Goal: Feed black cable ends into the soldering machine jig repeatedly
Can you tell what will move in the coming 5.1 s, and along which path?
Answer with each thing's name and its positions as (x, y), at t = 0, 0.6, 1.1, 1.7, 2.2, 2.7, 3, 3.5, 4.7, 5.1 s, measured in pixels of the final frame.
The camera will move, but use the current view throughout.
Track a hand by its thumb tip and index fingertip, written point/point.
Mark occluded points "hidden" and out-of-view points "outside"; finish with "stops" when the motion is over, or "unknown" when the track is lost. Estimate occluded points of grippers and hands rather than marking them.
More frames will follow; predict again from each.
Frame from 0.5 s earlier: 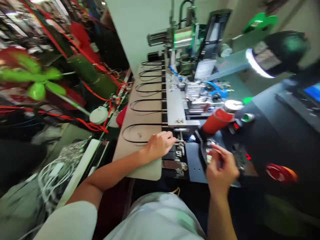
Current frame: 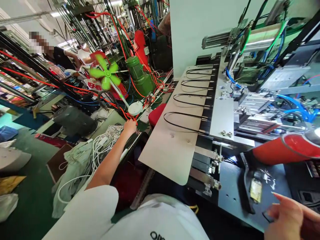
black cable: hidden (149, 130) (162, 137) (154, 147) (152, 143) (152, 142) (154, 142) (155, 138) hidden hidden

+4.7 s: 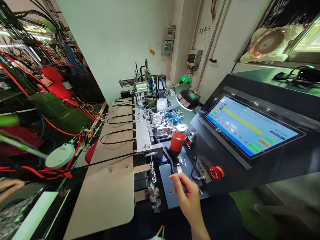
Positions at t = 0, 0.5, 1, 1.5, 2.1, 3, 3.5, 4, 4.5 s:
black cable: hidden hidden (94, 176) (100, 179) (94, 176) (93, 175) (90, 172) (91, 174) (91, 175)
right hand: (175, 176)/(171, 184) (174, 177)/(170, 183) (160, 177)/(159, 178) (163, 174)/(161, 180) (166, 169)/(165, 176) (154, 162)/(158, 170) (155, 163)/(158, 171) (159, 168)/(153, 166) (161, 169)/(156, 169)

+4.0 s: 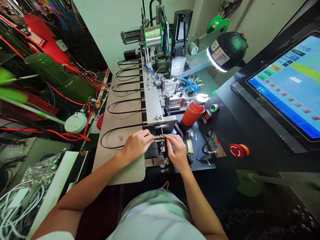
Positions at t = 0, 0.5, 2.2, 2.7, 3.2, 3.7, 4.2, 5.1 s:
black cable: (101, 141) (101, 142) (103, 142) (104, 124) stops
black cable: hidden hidden hidden hidden (69, 183) (88, 154) (104, 147) (96, 159)

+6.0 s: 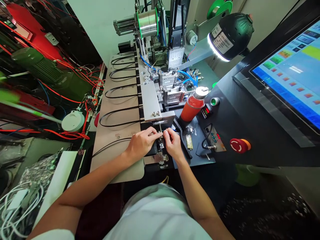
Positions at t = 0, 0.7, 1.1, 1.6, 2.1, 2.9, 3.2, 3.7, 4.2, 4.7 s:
black cable: (93, 155) (93, 149) (91, 149) (92, 139) (92, 129) (103, 142) (104, 148) (99, 141) (100, 141) (96, 138)
left hand: (156, 136)/(162, 134) (153, 136)/(152, 137) (141, 132)/(143, 133) unknown
right hand: (164, 131)/(166, 139) (178, 137)/(171, 133) (190, 146)/(186, 145) (187, 147)/(180, 149) (182, 147)/(176, 151) (172, 144)/(170, 148) (172, 141)/(169, 146) (175, 139)/(173, 145) (166, 131)/(167, 139) (164, 130)/(166, 139)

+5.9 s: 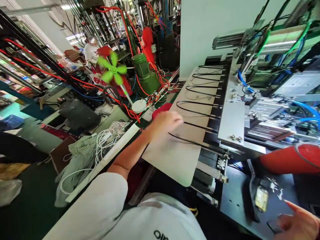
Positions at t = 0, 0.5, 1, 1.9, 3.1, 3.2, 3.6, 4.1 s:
black cable: hidden hidden (128, 145) (165, 140) (158, 134) (159, 134) (159, 133) (161, 133)
left hand: (179, 123)/(178, 125) (140, 132)/(136, 131) (135, 115)/(136, 115) (236, 176)/(229, 177) (224, 155)/(219, 158) (223, 154)/(219, 158) (224, 155)/(220, 159) (223, 160)/(226, 161)

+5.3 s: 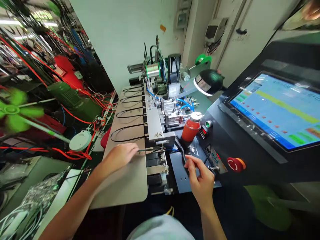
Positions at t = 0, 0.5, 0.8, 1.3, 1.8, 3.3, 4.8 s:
black cable: (93, 169) (99, 165) (102, 162) (108, 158) (114, 163) (105, 157) (113, 143)
right hand: (190, 161)/(185, 157) (186, 161)/(180, 160) (183, 162)/(178, 162) (172, 162)/(170, 162) (175, 161)/(173, 165) (167, 148)/(168, 156) unknown

